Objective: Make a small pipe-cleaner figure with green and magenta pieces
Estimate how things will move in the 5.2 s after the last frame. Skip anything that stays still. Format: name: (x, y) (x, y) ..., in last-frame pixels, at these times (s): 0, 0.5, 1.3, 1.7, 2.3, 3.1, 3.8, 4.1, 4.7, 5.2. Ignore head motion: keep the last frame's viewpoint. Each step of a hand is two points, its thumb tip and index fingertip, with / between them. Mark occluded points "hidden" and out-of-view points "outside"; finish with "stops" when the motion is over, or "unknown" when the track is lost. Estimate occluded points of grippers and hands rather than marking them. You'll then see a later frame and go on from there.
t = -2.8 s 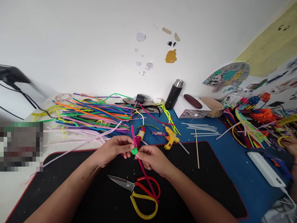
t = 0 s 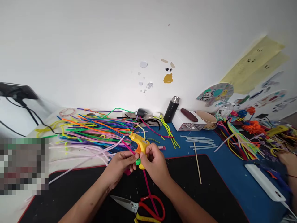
yellow hot glue gun: (141, 144) (140, 143) (150, 144) (146, 147) (148, 145) (145, 146) stops
left hand: (143, 157)/(139, 161) (141, 155)/(138, 162) (139, 152)/(140, 156) (140, 155)/(137, 161) (139, 154)/(140, 158) (141, 155)/(139, 161) stops
right hand: (140, 154)/(147, 156) (138, 150)/(141, 152) (148, 149)/(147, 153) (148, 149)/(139, 157) (145, 148)/(148, 163) (140, 149)/(148, 166) (142, 148)/(148, 166) stops

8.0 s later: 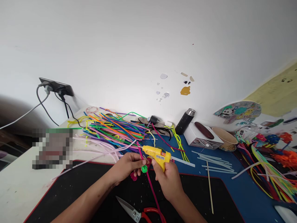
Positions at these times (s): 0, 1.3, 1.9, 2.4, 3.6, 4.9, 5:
yellow hot glue gun: (159, 156) (160, 156) (159, 157) (159, 157) (184, 157) (183, 162) (183, 162)
right hand: (153, 159)/(154, 173) (153, 159)/(158, 175) (152, 160)/(154, 172) (152, 159)/(155, 172) (184, 152)/(177, 157) (182, 161)/(178, 168) (181, 162)/(179, 170)

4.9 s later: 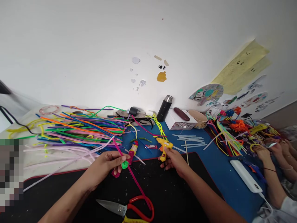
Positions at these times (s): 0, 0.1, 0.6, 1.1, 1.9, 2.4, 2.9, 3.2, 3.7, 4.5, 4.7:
small green pipe-cleaner coil: (125, 165) (125, 165) (125, 165) (127, 172) (125, 167) (123, 152) (123, 152) (124, 151) (124, 151) (124, 152) (122, 150)
long magenta pipe cleaner: (133, 176) (133, 176) (134, 178) (130, 181) (135, 175) (145, 179) (138, 178) (139, 178) (140, 180) stops
left hand: (130, 160)/(128, 162) (131, 161)/(128, 162) (130, 157)/(127, 164) (134, 165)/(128, 171) (130, 159)/(131, 157) (123, 150)/(123, 146) (123, 150)/(123, 148) (119, 144)/(123, 145) (126, 155)/(126, 149) (126, 151)/(125, 150) (124, 149)/(123, 148)
right hand: (164, 146)/(161, 153) (163, 147)/(162, 154) (165, 146)/(166, 155) (127, 154)/(125, 155) (129, 144)/(131, 149) (133, 146)/(134, 151) (126, 149)/(128, 152) (128, 148)/(130, 151) (127, 149)/(129, 152) (129, 149)/(127, 153) (134, 147)/(126, 152)

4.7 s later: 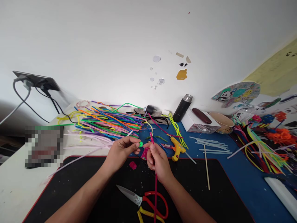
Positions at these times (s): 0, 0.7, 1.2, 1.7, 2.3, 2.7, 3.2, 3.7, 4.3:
long magenta pipe cleaner: (156, 177) (155, 179) (152, 181) (152, 181) (152, 182) stops
right hand: (152, 143)/(143, 147) (151, 145)/(142, 154) (147, 147)/(140, 157) (147, 148)/(140, 158) (146, 149)/(139, 159) stops

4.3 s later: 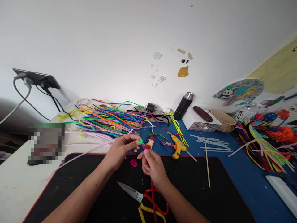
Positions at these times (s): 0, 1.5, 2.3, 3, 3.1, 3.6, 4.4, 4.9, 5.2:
left hand: (143, 142)/(141, 138) (145, 144)/(143, 141) (145, 143)/(143, 142) (145, 143)/(143, 142) (145, 143)/(143, 142) (145, 142)/(143, 141) (144, 142)/(142, 141) (145, 143)/(143, 143) (146, 146)/(145, 146)
right hand: (145, 147)/(138, 158) (145, 145)/(141, 151) (145, 146)/(141, 151) (146, 146)/(141, 151) (145, 146)/(141, 151) (144, 147)/(140, 150) (143, 148)/(140, 151) (144, 147)/(141, 148) (144, 146)/(141, 148)

